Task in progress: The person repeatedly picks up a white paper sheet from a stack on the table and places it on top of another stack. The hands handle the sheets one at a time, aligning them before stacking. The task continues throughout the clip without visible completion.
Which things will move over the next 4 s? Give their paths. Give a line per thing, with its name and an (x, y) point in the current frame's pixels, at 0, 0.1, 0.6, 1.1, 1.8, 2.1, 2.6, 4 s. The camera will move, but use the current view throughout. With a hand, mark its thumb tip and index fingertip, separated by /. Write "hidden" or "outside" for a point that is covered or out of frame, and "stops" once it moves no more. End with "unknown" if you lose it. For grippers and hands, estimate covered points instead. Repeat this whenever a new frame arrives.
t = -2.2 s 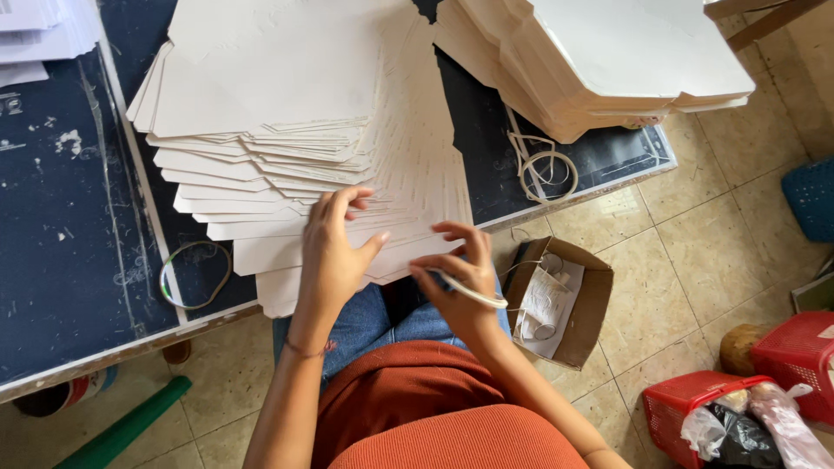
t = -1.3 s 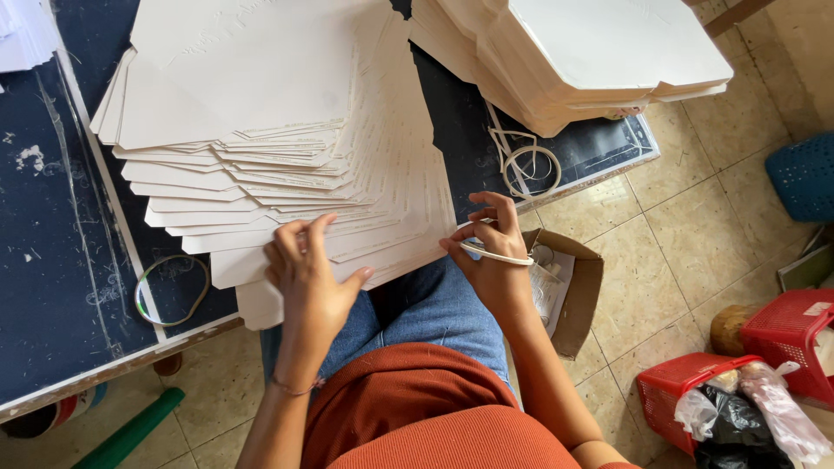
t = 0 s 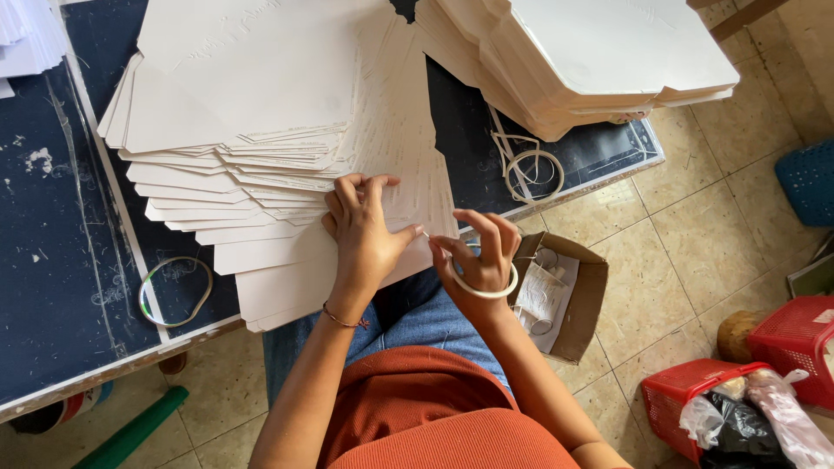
thin white tape roll: (482, 276) (482, 285) (428, 295) (501, 258) (487, 257) (481, 253) (475, 287) (511, 258)
left hand: (420, 235)/(392, 186) (419, 234)/(391, 186) (351, 287)/(319, 227) (362, 287)/(331, 226) (325, 206)/(333, 203) (400, 240)/(382, 172) (413, 239)/(373, 154) (448, 273)/(420, 224)
right hand: (434, 242)/(437, 242) (435, 251)/(438, 248) (363, 279)/(369, 278) (448, 243)/(462, 245) (431, 221)/(440, 219) (431, 230)/(439, 228) (430, 248)/(430, 248) (456, 232)/(472, 234)

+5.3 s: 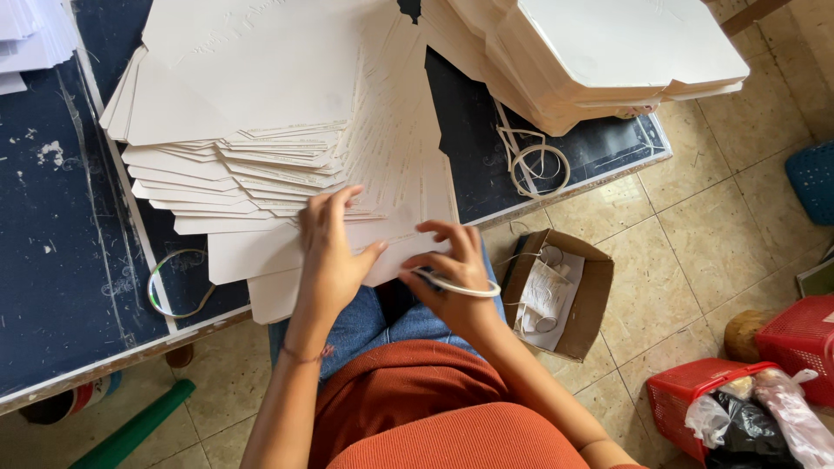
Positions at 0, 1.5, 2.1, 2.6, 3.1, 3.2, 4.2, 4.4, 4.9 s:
thin white tape roll: (460, 284) (518, 256) (493, 253) (494, 282) (438, 299) (438, 301) (519, 254) (483, 254) (479, 258)
left hand: (383, 248)/(361, 188) (338, 234)/(347, 219) (418, 237)/(404, 187) (429, 232)/(407, 181) (369, 286)/(333, 219) (373, 286)/(333, 219) (368, 229)/(374, 221) (326, 206)/(331, 205) (406, 242)/(376, 181)
right hand: (401, 271)/(408, 265) (464, 207)/(477, 212) (448, 222)/(450, 223) (444, 245)/(447, 244) (384, 279)/(388, 277) (383, 278)/(388, 278) (466, 216)/(477, 217) (428, 225)/(435, 220) (429, 231)/(434, 230)

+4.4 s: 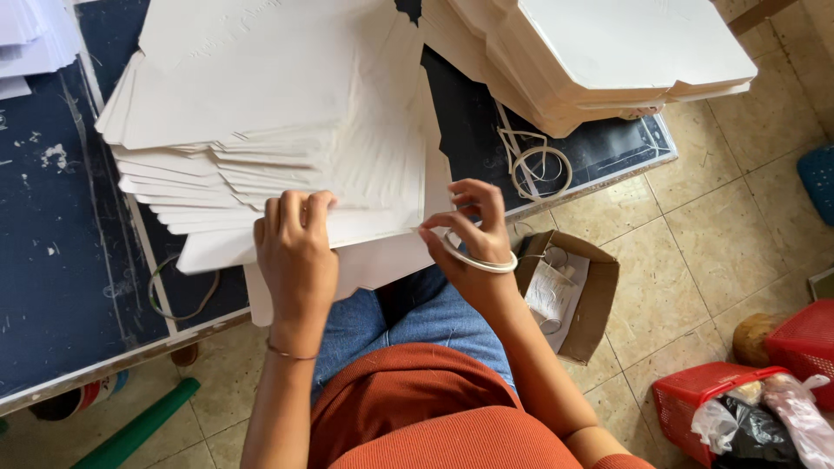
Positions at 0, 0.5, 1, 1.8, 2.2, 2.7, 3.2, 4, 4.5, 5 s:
thin white tape roll: (480, 255) (476, 259) (470, 290) (505, 259) (508, 260) (479, 250) (480, 266) (438, 293) (511, 265) (510, 263)
left hand: (322, 208)/(327, 207) (404, 242)/(373, 182) (394, 242)/(370, 181) (370, 287)/(339, 225) (450, 276)/(432, 223) (405, 247)/(385, 200) (415, 239)/(378, 216) (374, 288)/(333, 272) (392, 274)/(357, 249) (320, 213)/(339, 197)
right hand: (424, 227)/(431, 222) (426, 232)/(431, 231) (414, 260)/(417, 261) (448, 251)/(463, 248) (456, 236)/(469, 239) (428, 228)/(435, 226) (436, 236)/(439, 238) (388, 273)/(387, 272) (456, 245)/(471, 247) (449, 223)/(465, 226)

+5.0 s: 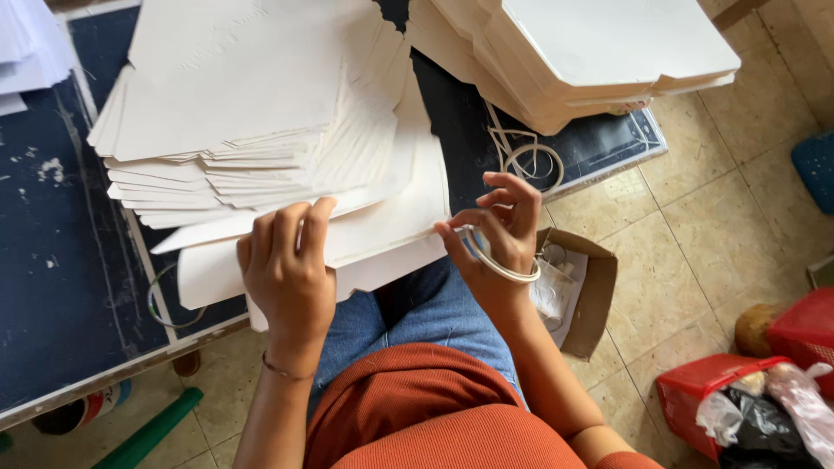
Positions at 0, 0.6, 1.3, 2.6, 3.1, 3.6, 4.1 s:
thin white tape roll: (500, 258) (480, 255) (451, 286) (500, 261) (477, 248) (476, 282) (428, 291)
left hand: (311, 216)/(329, 199) (409, 241)/(372, 198) (352, 262)/(324, 221) (431, 277)/(408, 236) (401, 259)/(375, 206) (415, 245)/(378, 199) (351, 287)/(319, 234)
right hand: (439, 221)/(455, 223) (432, 230)/(437, 231) (394, 271)/(397, 265) (442, 237)/(461, 239) (429, 233)/(437, 231) (431, 252)/(431, 254) (373, 284)/(376, 279)

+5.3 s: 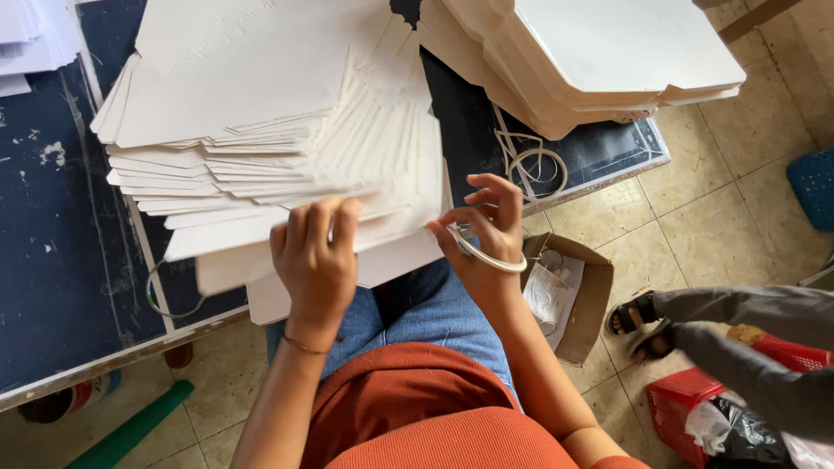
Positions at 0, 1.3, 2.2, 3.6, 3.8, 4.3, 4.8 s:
thin white tape roll: (489, 251) (431, 290) (503, 265) (477, 284) (436, 292) (484, 272) (507, 264)
left hand: (352, 204)/(355, 206) (359, 283)/(331, 230) (427, 268)/(409, 232) (396, 240)/(372, 195) (362, 284)/(331, 226) (366, 288)/(329, 235) (444, 282)/(422, 228)
right hand: (432, 220)/(445, 219) (377, 279)/(382, 277) (450, 239)/(468, 244) (422, 264)/(427, 260) (376, 284)/(383, 279) (430, 256)/(442, 253) (455, 239)/(468, 241)

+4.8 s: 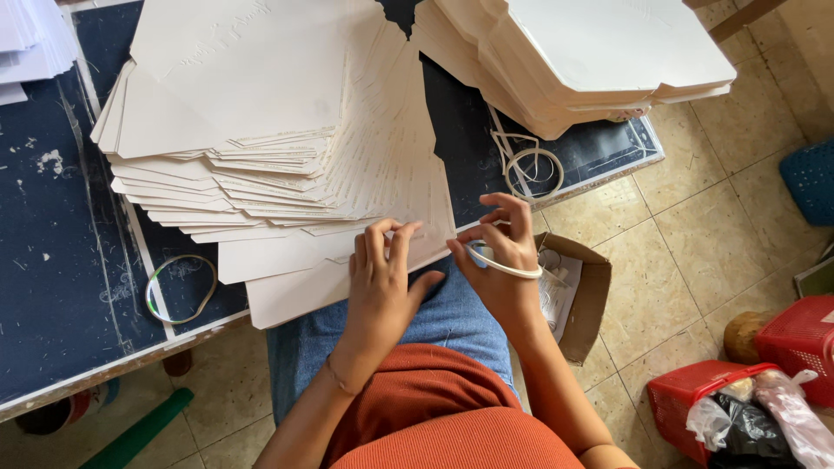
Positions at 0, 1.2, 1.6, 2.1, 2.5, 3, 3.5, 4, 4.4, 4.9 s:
thin white tape roll: (503, 262) (494, 276) (448, 296) (449, 292) (499, 261) (498, 254) (491, 253) (480, 284) (432, 292) (498, 257)
left hand: (441, 281)/(418, 227) (430, 240)/(395, 192) (366, 278)/(344, 222) (365, 291)/(328, 235) (389, 280)/(357, 227) (332, 211)/(338, 215) (411, 241)/(385, 193) (402, 243)/(377, 190) (362, 290)/(324, 235) (384, 280)/(354, 228)
right hand: (451, 238)/(464, 239) (444, 241)/(449, 244) (386, 285)/(388, 279) (397, 269)/(398, 260) (449, 247)/(464, 248) (439, 221)/(453, 222) (441, 229)/(446, 225) (422, 262)/(427, 258) (376, 282)/(379, 277) (450, 243)/(462, 244)

